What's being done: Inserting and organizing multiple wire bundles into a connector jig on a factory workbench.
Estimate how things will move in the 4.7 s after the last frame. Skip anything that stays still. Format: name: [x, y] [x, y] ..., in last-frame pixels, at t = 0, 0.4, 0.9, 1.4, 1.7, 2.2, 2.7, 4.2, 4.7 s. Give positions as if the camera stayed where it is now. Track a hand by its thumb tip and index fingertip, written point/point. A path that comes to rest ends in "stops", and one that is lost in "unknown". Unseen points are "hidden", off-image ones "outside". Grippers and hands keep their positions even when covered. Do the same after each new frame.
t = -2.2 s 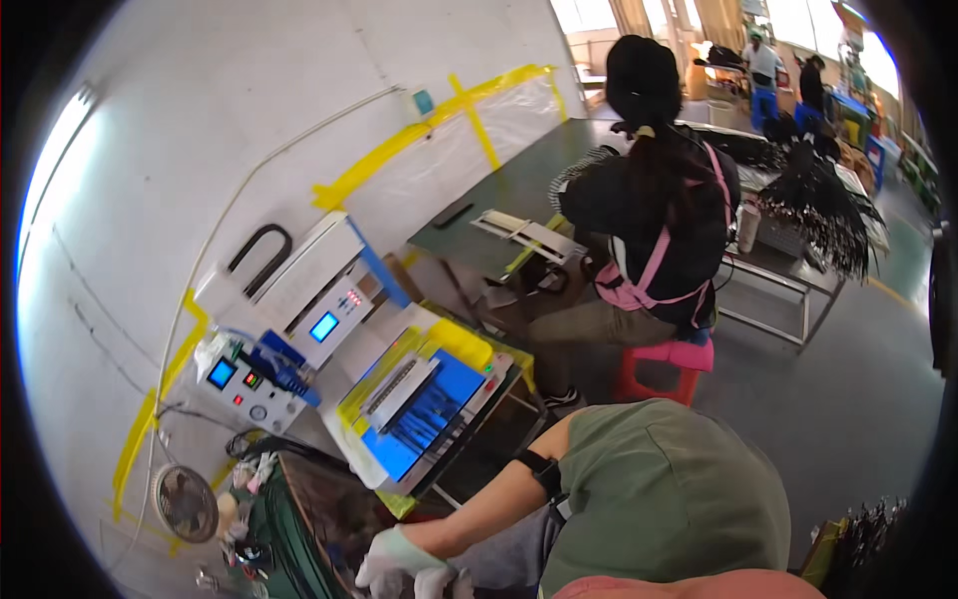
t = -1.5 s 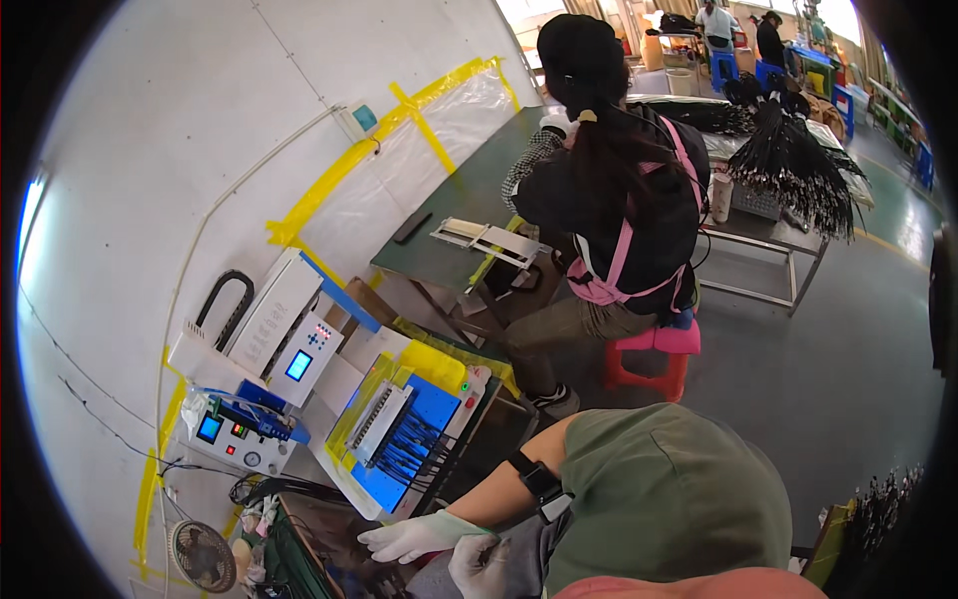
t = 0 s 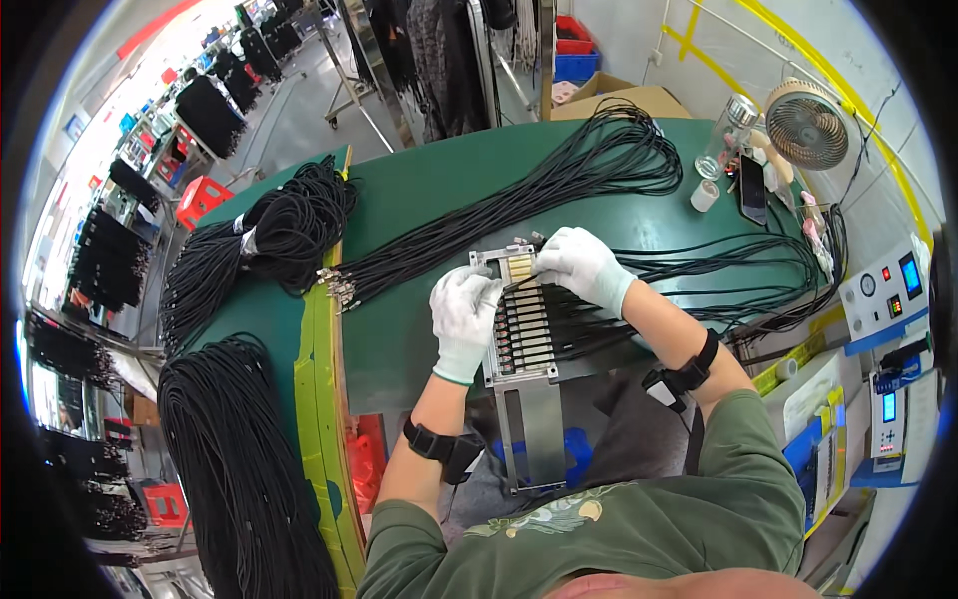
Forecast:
left hand: [494, 286]/[485, 283] [465, 282]/[462, 284] [466, 285]/[464, 280] [497, 286]/[494, 273] [526, 301]/[520, 279] [527, 301]/[523, 281] [509, 275]/[494, 273] [479, 278]/[474, 269] [521, 300]/[517, 280]
right hand: [540, 278]/[539, 269] [538, 278]/[537, 268] [543, 272]/[546, 267] [543, 279]/[545, 275] [561, 256]/[563, 249] [562, 250]/[564, 244] [538, 278]/[537, 269] unknown

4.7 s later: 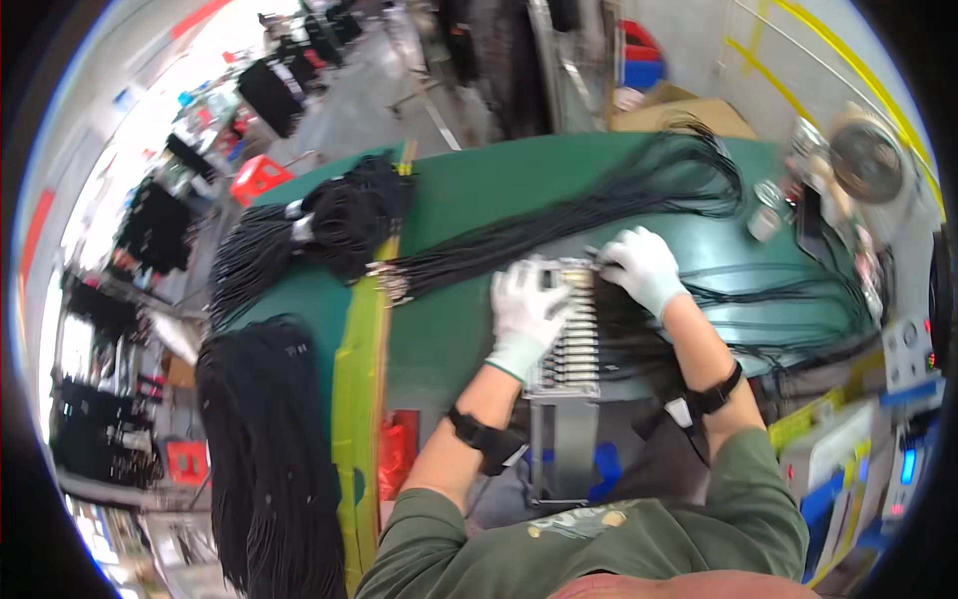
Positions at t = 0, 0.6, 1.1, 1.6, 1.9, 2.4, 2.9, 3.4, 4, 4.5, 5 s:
left hand: [571, 310]/[569, 288] [576, 306]/[574, 283] [561, 286]/[555, 275] [536, 277]/[533, 273] [524, 273]/[519, 269] [519, 276]/[520, 268] [555, 285]/[552, 267] [572, 300]/[566, 281] [553, 281]/[546, 273] [541, 281]/[539, 279] [518, 271]/[515, 273]
right hand: [608, 265]/[609, 259] [610, 266]/[612, 260] [570, 280]/[575, 272] [602, 280]/[599, 269] [590, 275]/[586, 264] [597, 265]/[592, 259] [593, 273]/[590, 266] [601, 259]/[605, 251] [563, 289]/[568, 276] [557, 287]/[563, 276] [591, 271]/[592, 264]

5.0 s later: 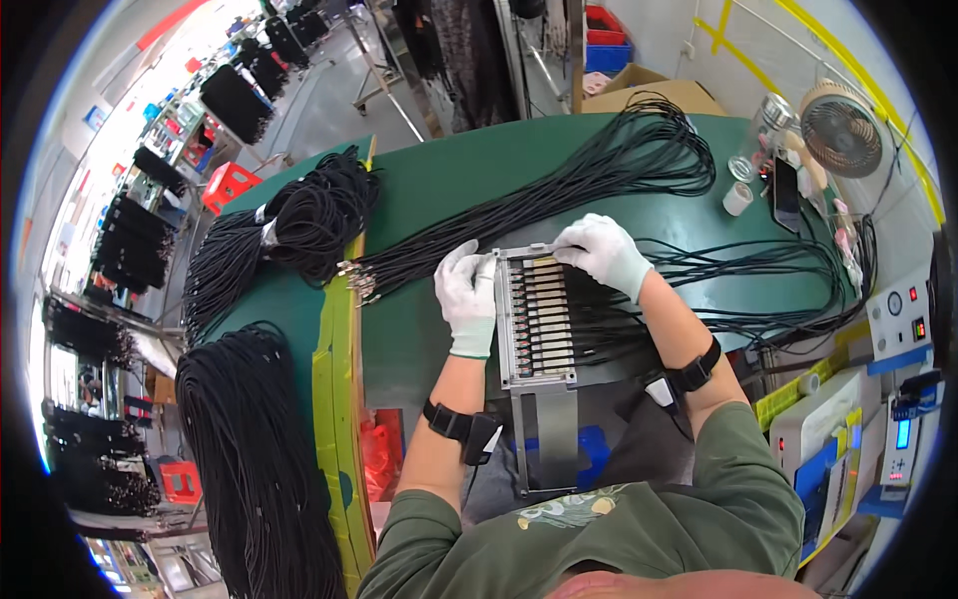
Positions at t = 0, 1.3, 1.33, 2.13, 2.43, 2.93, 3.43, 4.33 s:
metal connector jig with hinged lid: hidden hidden hidden hidden hidden [832, 485] [820, 474] [643, 392]
bunch of black cables with plugs: hidden hidden hidden hidden hidden [764, 517] [760, 502] [677, 459]
left hand: [488, 261]/[485, 263] [493, 259]/[490, 257] [492, 258]/[489, 256] [487, 249]/[492, 240] [480, 253]/[483, 243] [452, 247]/[463, 223] [580, 368]/[611, 352] [585, 427]/[589, 385]
right hand: [562, 256]/[563, 249] [572, 268]/[555, 252] [574, 271]/[554, 254] [571, 288]/[562, 257] [573, 306]/[571, 280] [835, 503]/[836, 508] [839, 502]/[824, 518] [714, 339]/[710, 331]

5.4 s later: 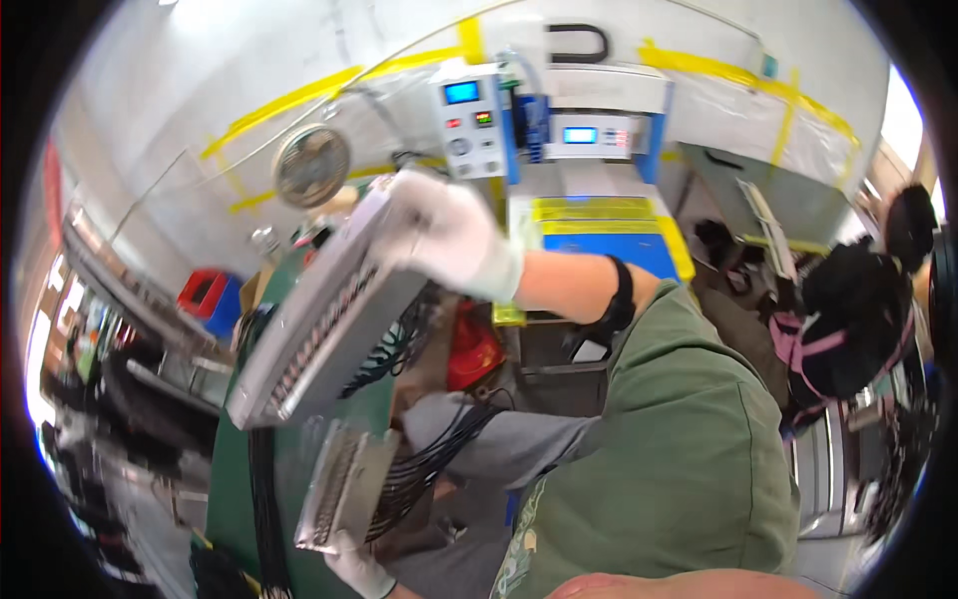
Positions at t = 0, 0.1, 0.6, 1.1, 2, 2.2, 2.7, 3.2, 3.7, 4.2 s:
metal connector jig with hinged lid: [332, 307] [419, 192] [616, 188] [600, 236] [593, 199] stops
metal connector jig with hinged lid: [344, 487] [330, 473] [312, 480] [311, 484] [312, 485] [311, 482] [347, 430] hidden hidden hidden
bunch of black cables with plugs: [397, 341] [459, 279] [611, 269] [614, 296] [615, 270] stops
bunch of black cables with plugs: [427, 457] [429, 447] [440, 436] [447, 433] [446, 435] [443, 434] [482, 412] [499, 397] [467, 409] [458, 429]
left hand: [348, 530]/[335, 512] [323, 514]/[311, 497] [327, 516]/[300, 508] [302, 517]/[303, 513] [302, 520]/[306, 518] [302, 517]/[304, 516] [344, 548]/[349, 520] [351, 475]/[352, 446] [354, 442]/[351, 412] [393, 407]/[388, 383]
right hand: [372, 256]/[376, 219] [529, 103]/[512, 100] [652, 174]/[645, 192] [623, 219]/[637, 228] [669, 256]/[668, 238] [681, 291]/[675, 264] [668, 298]/[669, 268] [667, 242]/[670, 231] [405, 389]/[388, 374] [370, 427]/[354, 410]

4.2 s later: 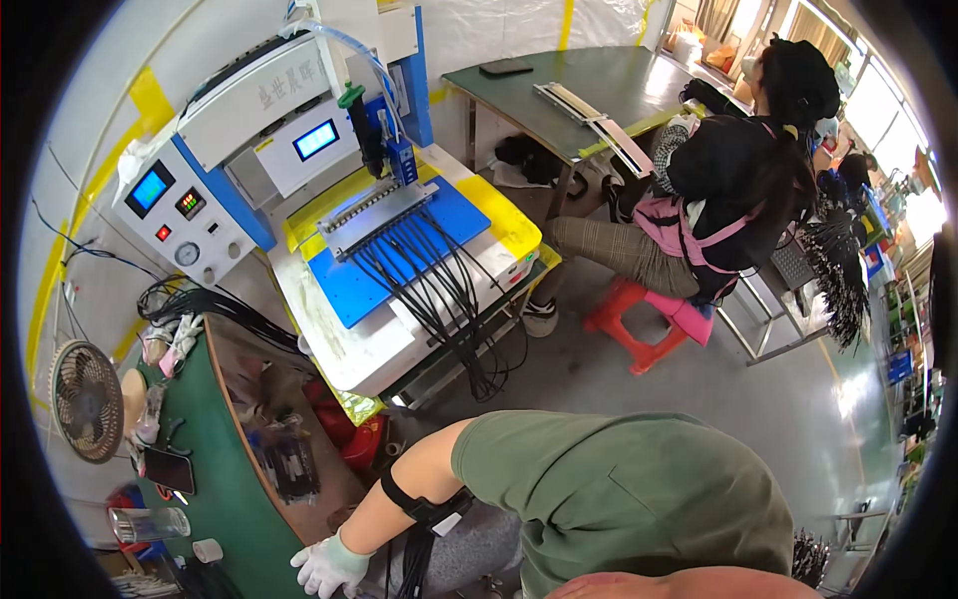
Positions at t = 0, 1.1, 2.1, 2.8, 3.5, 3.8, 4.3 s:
bunch of black cables with plugs: [416, 557] outside outside outside outside outside outside
left hand: [351, 589]/[324, 567] outside outside outside outside unknown
right hand: outside/[324, 596] outside/[336, 587] outside outside outside outside outside

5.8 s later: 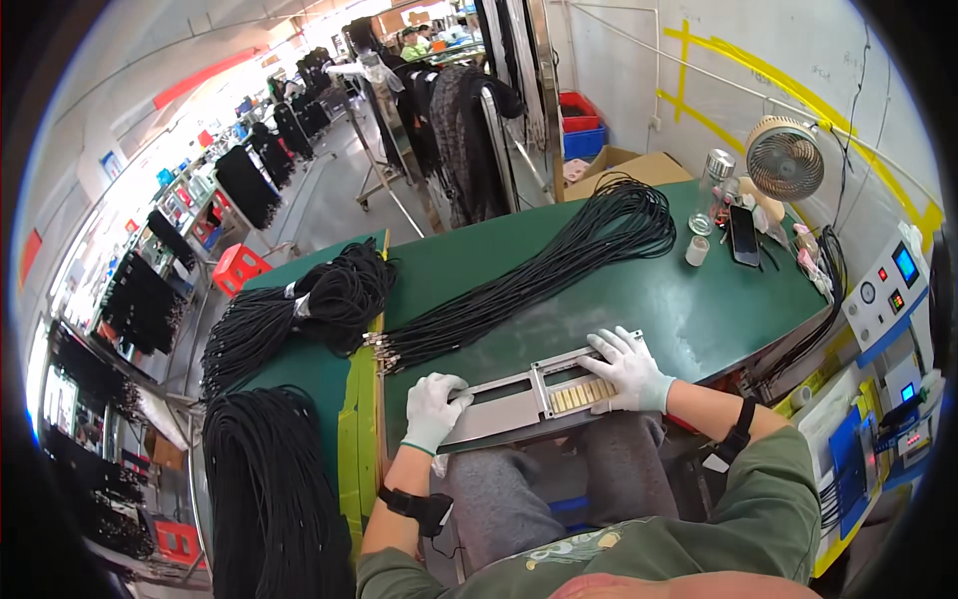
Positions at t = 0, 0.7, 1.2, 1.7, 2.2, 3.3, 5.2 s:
metal connector jig with hinged lid: [551, 391] [527, 389] [528, 392] [531, 388] [529, 388] [528, 388] [511, 361]
left hand: [469, 397]/[461, 389] [297, 483]/[279, 476] [260, 438]/[247, 447] [261, 420]/[241, 429] [214, 437]/[221, 430] [218, 439]/[227, 428] [240, 296]/[257, 320]
right hand: [594, 403]/[586, 357] [571, 355]/[563, 324] [574, 346]/[567, 321] [576, 343]/[568, 321] [578, 339]/[570, 320] [578, 339]/[570, 322] [553, 320]/[552, 299]

